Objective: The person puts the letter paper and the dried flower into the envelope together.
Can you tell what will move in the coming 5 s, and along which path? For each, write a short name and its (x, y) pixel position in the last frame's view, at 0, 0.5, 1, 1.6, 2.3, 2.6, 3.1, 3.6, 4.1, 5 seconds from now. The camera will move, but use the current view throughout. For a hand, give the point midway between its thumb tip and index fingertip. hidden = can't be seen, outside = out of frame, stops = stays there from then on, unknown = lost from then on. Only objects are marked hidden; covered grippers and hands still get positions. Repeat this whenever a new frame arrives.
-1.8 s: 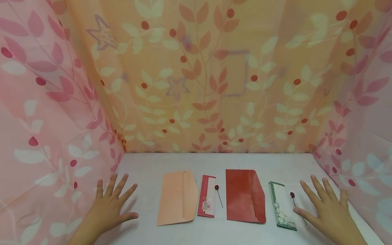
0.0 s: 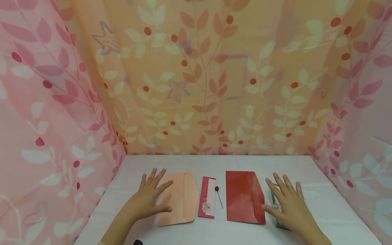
left hand: (170, 197) (176, 197) (180, 198) (181, 198) (181, 200) (181, 201) unknown
right hand: (265, 195) (253, 196) (236, 197) (217, 198) (197, 198) (192, 197) (190, 196) (188, 200) (187, 204) (187, 205)

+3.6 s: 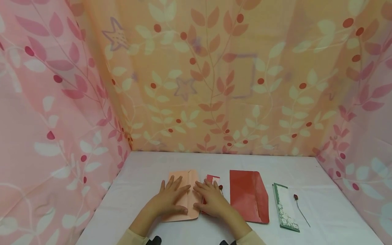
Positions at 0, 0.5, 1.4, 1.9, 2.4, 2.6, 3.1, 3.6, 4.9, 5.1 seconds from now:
left hand: (188, 199) (188, 203) (183, 205) (181, 203) (180, 203) (180, 203) (180, 205) stops
right hand: (193, 197) (192, 202) (192, 202) (192, 201) (193, 200) (200, 200) (209, 201) (213, 206) (217, 205) (217, 206)

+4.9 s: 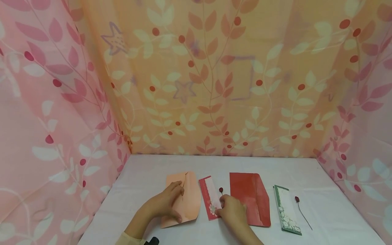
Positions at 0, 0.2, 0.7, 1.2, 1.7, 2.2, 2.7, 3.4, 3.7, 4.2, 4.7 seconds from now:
red-bordered folded letter paper: (211, 198) (210, 197) (212, 196) (212, 198) (211, 195) (210, 191) (208, 193) (203, 198) (203, 198) (202, 196) (199, 193)
right hand: (217, 208) (217, 209) (217, 207) (217, 205) (215, 201) (215, 196) (213, 199) (209, 203) (207, 202) (207, 201) (204, 198)

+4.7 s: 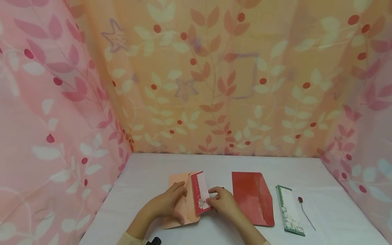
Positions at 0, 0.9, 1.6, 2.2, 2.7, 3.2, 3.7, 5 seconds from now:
red-bordered folded letter paper: (201, 193) (195, 195) (194, 195) (193, 195) (191, 195) (190, 196) (189, 196) hidden
right hand: (206, 198) (198, 204) (199, 198) (199, 189) (195, 190) (192, 191) (190, 192) (184, 194)

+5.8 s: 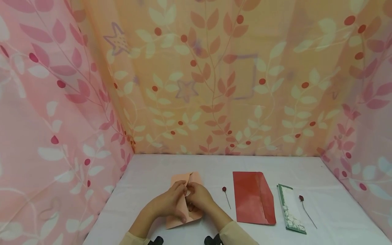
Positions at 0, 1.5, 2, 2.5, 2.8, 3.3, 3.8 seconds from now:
right hand: (185, 194) (202, 200) (210, 203) (220, 198) (223, 197) (227, 202) (226, 202)

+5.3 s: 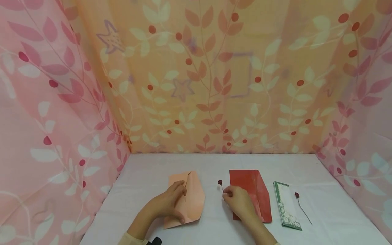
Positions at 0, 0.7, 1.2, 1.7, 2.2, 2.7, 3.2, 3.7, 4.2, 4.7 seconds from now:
dried red flower with stem: (222, 190) (219, 189) (214, 191) (206, 190) (199, 190) (195, 191) (192, 192) (187, 191) hidden hidden
right hand: (223, 195) (220, 195) (215, 197) (207, 196) (199, 195) (195, 196) (191, 197) (187, 196) (184, 196) (182, 196)

